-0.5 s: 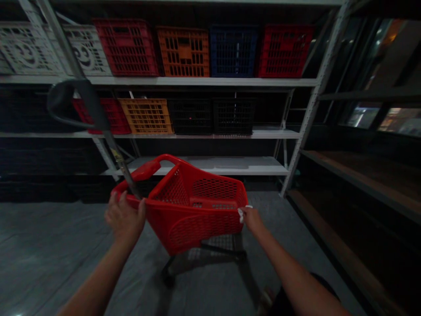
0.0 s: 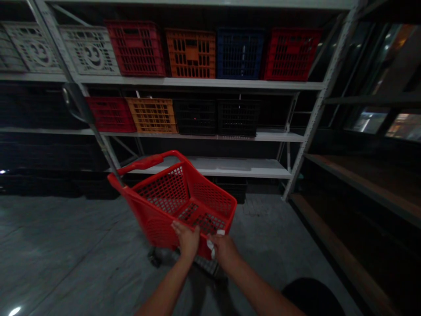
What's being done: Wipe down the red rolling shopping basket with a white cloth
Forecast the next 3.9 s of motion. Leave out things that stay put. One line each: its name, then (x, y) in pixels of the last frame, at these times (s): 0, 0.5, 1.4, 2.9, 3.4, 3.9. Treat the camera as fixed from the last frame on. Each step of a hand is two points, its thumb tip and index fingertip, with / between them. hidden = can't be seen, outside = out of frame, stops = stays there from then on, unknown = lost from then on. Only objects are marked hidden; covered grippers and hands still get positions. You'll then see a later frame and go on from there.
red rolling shopping basket: (181, 206) (179, 210) (183, 208) (192, 218) (187, 221) (189, 222)
white cloth: (238, 210) (231, 205) (200, 247) (157, 215) (238, 221) (221, 234)
left hand: (198, 223)/(176, 220) (189, 228)/(168, 219) (177, 228)/(163, 220) (143, 211)/(93, 220) (143, 211)/(90, 221) (164, 241)/(142, 227)

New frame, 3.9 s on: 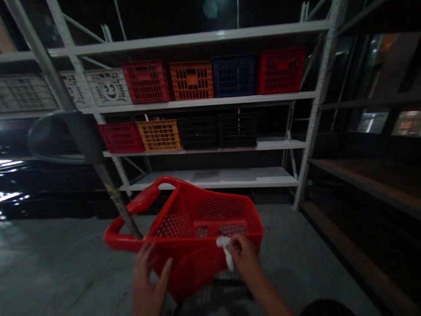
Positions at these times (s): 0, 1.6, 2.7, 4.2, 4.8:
white cloth: (226, 249) hidden (202, 285) (187, 285) (182, 287)
right hand: (229, 245)/(229, 245) (204, 203)/(206, 206) (221, 247)/(211, 256) (204, 285)/(196, 274) (186, 279)/(181, 284)

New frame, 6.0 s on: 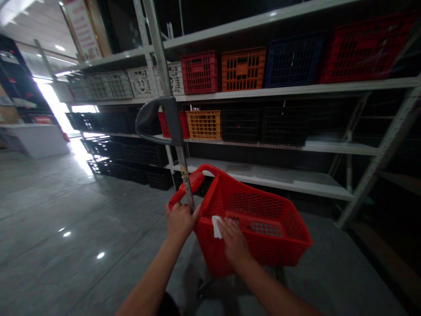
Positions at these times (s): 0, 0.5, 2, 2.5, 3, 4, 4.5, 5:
red rolling shopping basket: (240, 224) (242, 224) (229, 213) (229, 211) (229, 214) (229, 213) (234, 210) (233, 220)
white cloth: (217, 226) (207, 219) (265, 241) (284, 241) (283, 233) (255, 265) (271, 234) (260, 252)
left hand: (200, 207)/(193, 212) (202, 204)/(195, 210) (245, 223)/(240, 227) (245, 220)/(241, 226) (233, 222)/(230, 227) (223, 215)/(220, 219) (246, 227)/(243, 224) (232, 252)/(226, 260)
right hand: (229, 238)/(217, 222) (216, 231)/(208, 214) (272, 251)/(261, 236) (293, 250)/(281, 236) (291, 245)/(280, 233) (257, 275)/(250, 255) (273, 245)/(264, 233) (272, 260)/(260, 251)

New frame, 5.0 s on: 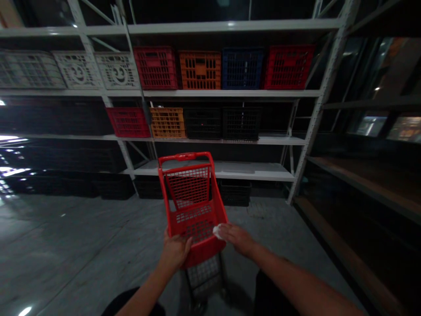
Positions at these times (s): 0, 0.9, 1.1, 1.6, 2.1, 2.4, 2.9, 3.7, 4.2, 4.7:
red rolling shopping basket: (194, 211) (200, 211) (201, 210) (203, 211) (198, 214) (196, 213) (195, 211) (190, 220) (188, 217) (189, 215)
white cloth: (218, 232) (223, 202) (215, 219) (223, 206) (209, 218) (205, 213) (198, 217) (222, 198) (250, 185) (241, 192)
left hand: (192, 238)/(188, 248) (205, 242)/(200, 250) (198, 239)/(194, 249) (192, 239)/(188, 248) (180, 242)/(177, 252) (173, 239)/(172, 247) (192, 229)/(187, 232) (161, 240)/(158, 245) (199, 210)/(197, 214) (212, 206)/(204, 216)
right hand: (227, 235)/(217, 231) (224, 212)/(218, 205) (215, 233)/(209, 223) (222, 215)/(216, 207) (212, 227)/(205, 219) (206, 223)/(199, 215) (201, 224)/(196, 217) (226, 202)/(219, 195) (248, 199)/(242, 186) (239, 204)/(241, 191)

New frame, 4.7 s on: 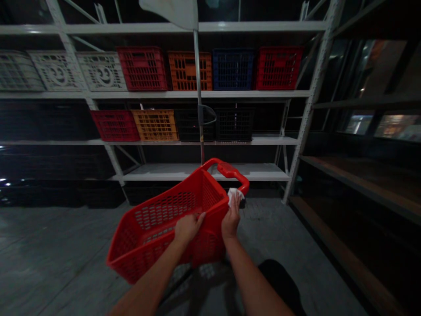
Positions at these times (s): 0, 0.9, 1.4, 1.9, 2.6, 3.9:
red rolling shopping basket: (179, 224) (177, 226) (181, 222) (180, 220) (180, 216) (176, 209)
white cloth: (234, 197) (246, 182) (234, 190) (215, 203) (226, 182) (226, 175)
left hand: (204, 213)/(197, 223) (202, 220)/(193, 229) (188, 221)/(181, 229) (186, 219)/(179, 228) (176, 217)/(179, 210) (211, 219)/(205, 225)
right hand: (233, 210)/(234, 195) (251, 186)/(244, 181) (236, 190)/(234, 195) (218, 205)/(213, 206) (229, 185)/(223, 181) (230, 173)/(229, 175)

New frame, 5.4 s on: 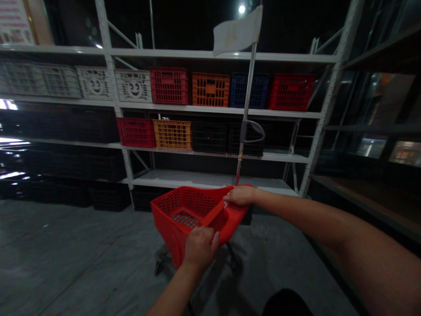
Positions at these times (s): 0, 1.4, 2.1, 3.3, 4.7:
red rolling shopping basket: (196, 224) (207, 219) (207, 220) (204, 220) (204, 223)
white cloth: hidden (200, 212) (242, 204) hidden (246, 200)
left hand: (216, 231)/(213, 240) (195, 218)/(188, 225) (194, 217)/(188, 224) (185, 216)/(181, 223) (184, 219)/(180, 226)
right hand: (230, 203)/(228, 204) (195, 222)/(194, 215) (242, 200)/(239, 199) (231, 196)/(232, 202) (251, 208)/(245, 206)

